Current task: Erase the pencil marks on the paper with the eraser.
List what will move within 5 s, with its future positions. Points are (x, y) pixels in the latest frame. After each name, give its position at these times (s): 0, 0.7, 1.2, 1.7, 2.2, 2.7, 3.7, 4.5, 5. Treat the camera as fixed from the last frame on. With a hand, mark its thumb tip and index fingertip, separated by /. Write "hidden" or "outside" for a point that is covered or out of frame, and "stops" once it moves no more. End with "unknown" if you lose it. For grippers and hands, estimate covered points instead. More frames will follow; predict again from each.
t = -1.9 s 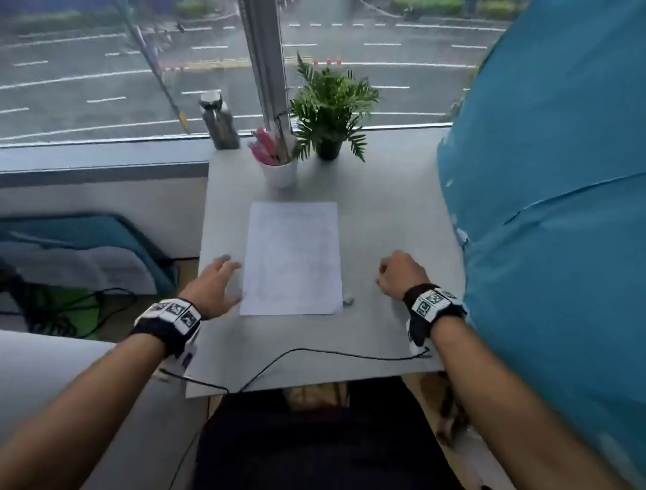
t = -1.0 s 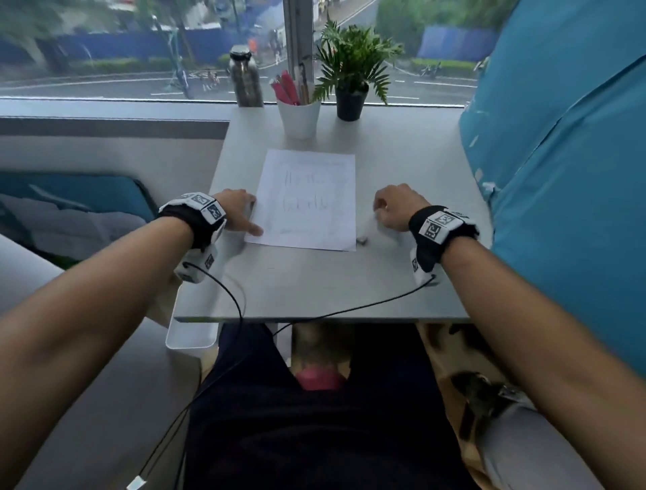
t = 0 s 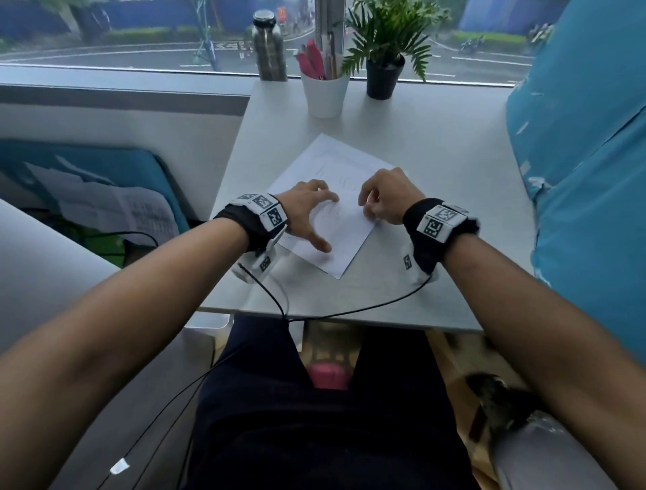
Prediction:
left hand: (327, 251)/(336, 199) (334, 259)/(342, 187) (334, 258)/(343, 188) (335, 258)/(339, 186) (335, 258)/(341, 189) (336, 259)/(342, 187) (341, 254)/(347, 201) (339, 273)/(348, 200) (347, 242)/(344, 221)
right hand: (373, 206)/(364, 208) (353, 196)/(355, 197) (347, 211)/(348, 213) (338, 217)/(343, 222) (347, 198)/(347, 202) (344, 194)/(348, 193) (357, 210)/(358, 208) (354, 217)/(353, 218) (345, 236)/(346, 219)

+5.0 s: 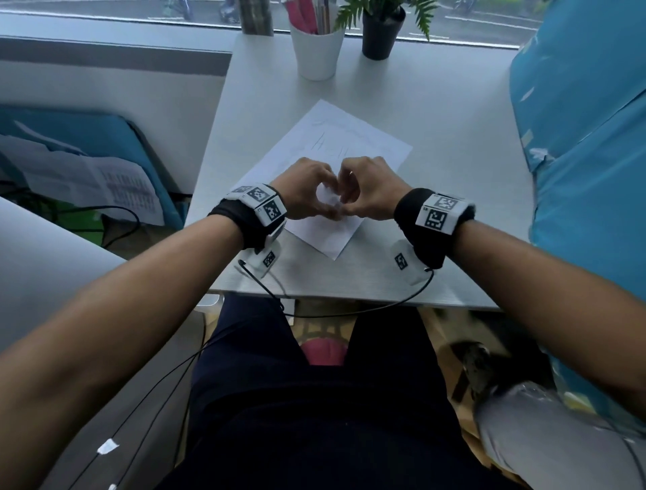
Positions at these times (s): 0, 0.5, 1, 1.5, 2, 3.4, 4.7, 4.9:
left hand: (343, 219)/(340, 196) (345, 219)/(341, 215) (342, 216)/(339, 214) (327, 207)/(334, 202) (323, 208)/(327, 208) (322, 195)/(322, 195) (338, 217)/(334, 219) (306, 201)/(303, 205)
right hand: (341, 212)/(343, 194) (349, 231)/(356, 154) (359, 237)/(354, 146) (345, 233)/(350, 146) (347, 232)/(346, 141) (343, 243)/(318, 150) stops

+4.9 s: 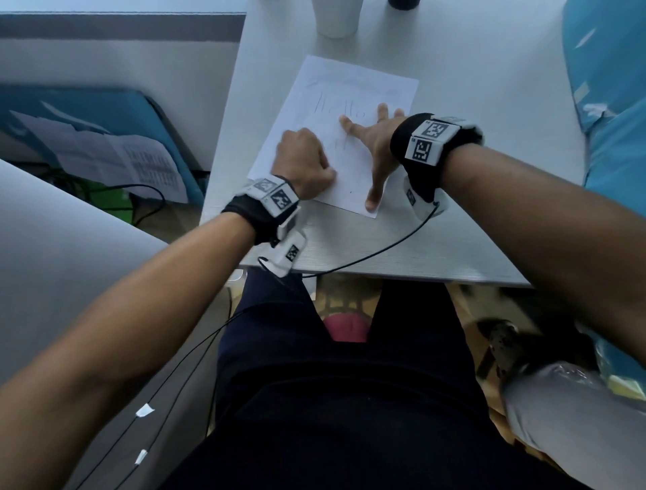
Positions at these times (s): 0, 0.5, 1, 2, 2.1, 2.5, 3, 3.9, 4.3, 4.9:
left hand: (327, 172)/(324, 177) (281, 163)/(278, 163) (292, 164)/(289, 162) (286, 165)/(280, 161) (328, 173)/(319, 170) (278, 165)/(274, 164) (272, 154)/(263, 150) (290, 160)/(283, 157) (322, 170)/(314, 165) (310, 177)/(303, 174)
right hand: (364, 216)/(339, 115) (365, 215)/(339, 115) (356, 217)/(337, 115) (355, 217)/(337, 113) (356, 215)/(340, 112) (356, 216)/(336, 113) (360, 216)/(339, 114) (362, 194)/(351, 104) (327, 208)/(306, 126) (326, 207)/(305, 125)

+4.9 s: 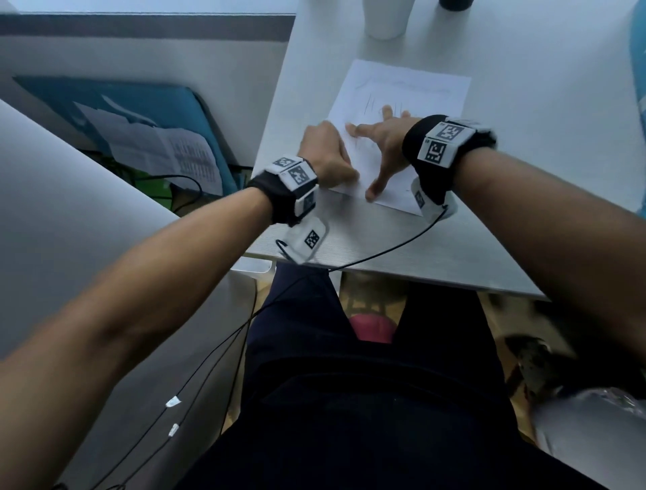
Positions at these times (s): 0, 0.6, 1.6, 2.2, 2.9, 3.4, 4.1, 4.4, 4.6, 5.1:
small white eraser: hidden hidden hidden hidden hidden (356, 141) (372, 138) (365, 144) (355, 165) (363, 144)
left hand: (350, 175)/(343, 172) (308, 150)/(306, 144) (315, 142)/(316, 139) (349, 158)/(344, 155) (322, 151)/(321, 148) (361, 139)/(356, 136) (362, 189)/(362, 126) (356, 207)/(357, 127) (357, 205)/(358, 123) (357, 205)/(359, 121)
right hand: (365, 206)/(348, 124) (364, 204)/(348, 124) (366, 204)/(351, 126) (366, 206)/(351, 127) (370, 206)/(353, 128) (409, 209)/(369, 123) (372, 141)/(373, 137) (367, 143)/(369, 142) (359, 164)/(362, 165) (365, 145)/(369, 142)

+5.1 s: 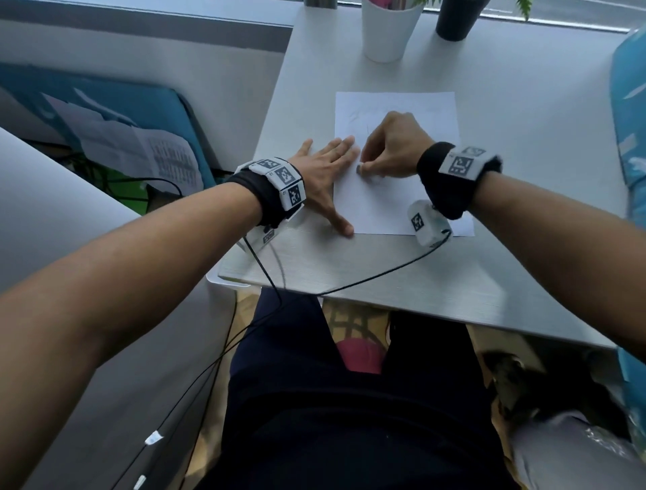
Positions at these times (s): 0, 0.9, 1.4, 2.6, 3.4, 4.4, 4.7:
white sheet of paper with pencil writing: (400, 161) (400, 162) (401, 161) (400, 166) (398, 160) (373, 147) (374, 147)
small white eraser: (360, 170) (359, 200) (364, 186) (416, 183) (419, 180) hidden hidden
left hand: (353, 233)/(356, 145) (353, 236)/(364, 151) (351, 238)/(365, 151) (389, 270)/(410, 220) (367, 223)/(367, 155) (391, 235)/(412, 163) (391, 234)/(413, 161)
right hand: (363, 172)/(366, 169) (361, 201)/(365, 196) (364, 190)/(367, 187) (416, 185)/(420, 182) (417, 182)/(417, 179) (417, 180)/(415, 179) (420, 185)/(417, 185)

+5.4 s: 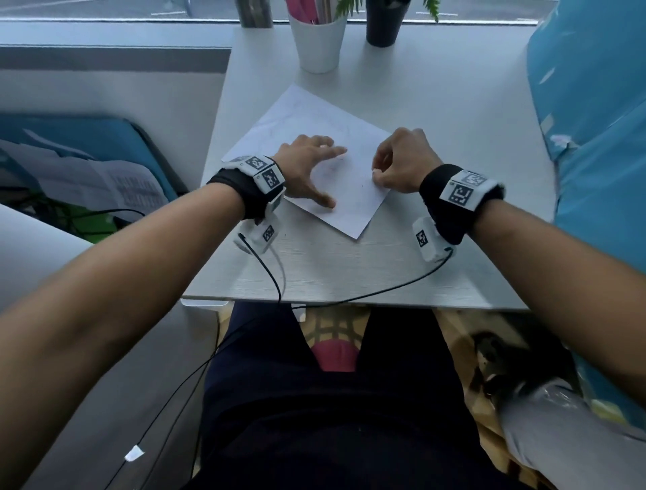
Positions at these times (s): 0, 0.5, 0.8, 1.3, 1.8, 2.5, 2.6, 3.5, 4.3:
left hand: (337, 206)/(345, 148) (326, 218)/(336, 140) (326, 219)/(336, 139) (327, 217)/(338, 139) (325, 218)/(336, 137) (326, 217)/(329, 133) (325, 218)/(329, 135) (326, 215)/(322, 128) (328, 214)/(321, 127)
right hand: (379, 174)/(374, 177) (333, 181)/(332, 183) (334, 181)/(334, 181) (343, 159)/(344, 156) (348, 140)/(349, 140) (332, 163)/(333, 164) (328, 176)/(330, 173) (319, 163)/(321, 160) (325, 152)/(327, 150)

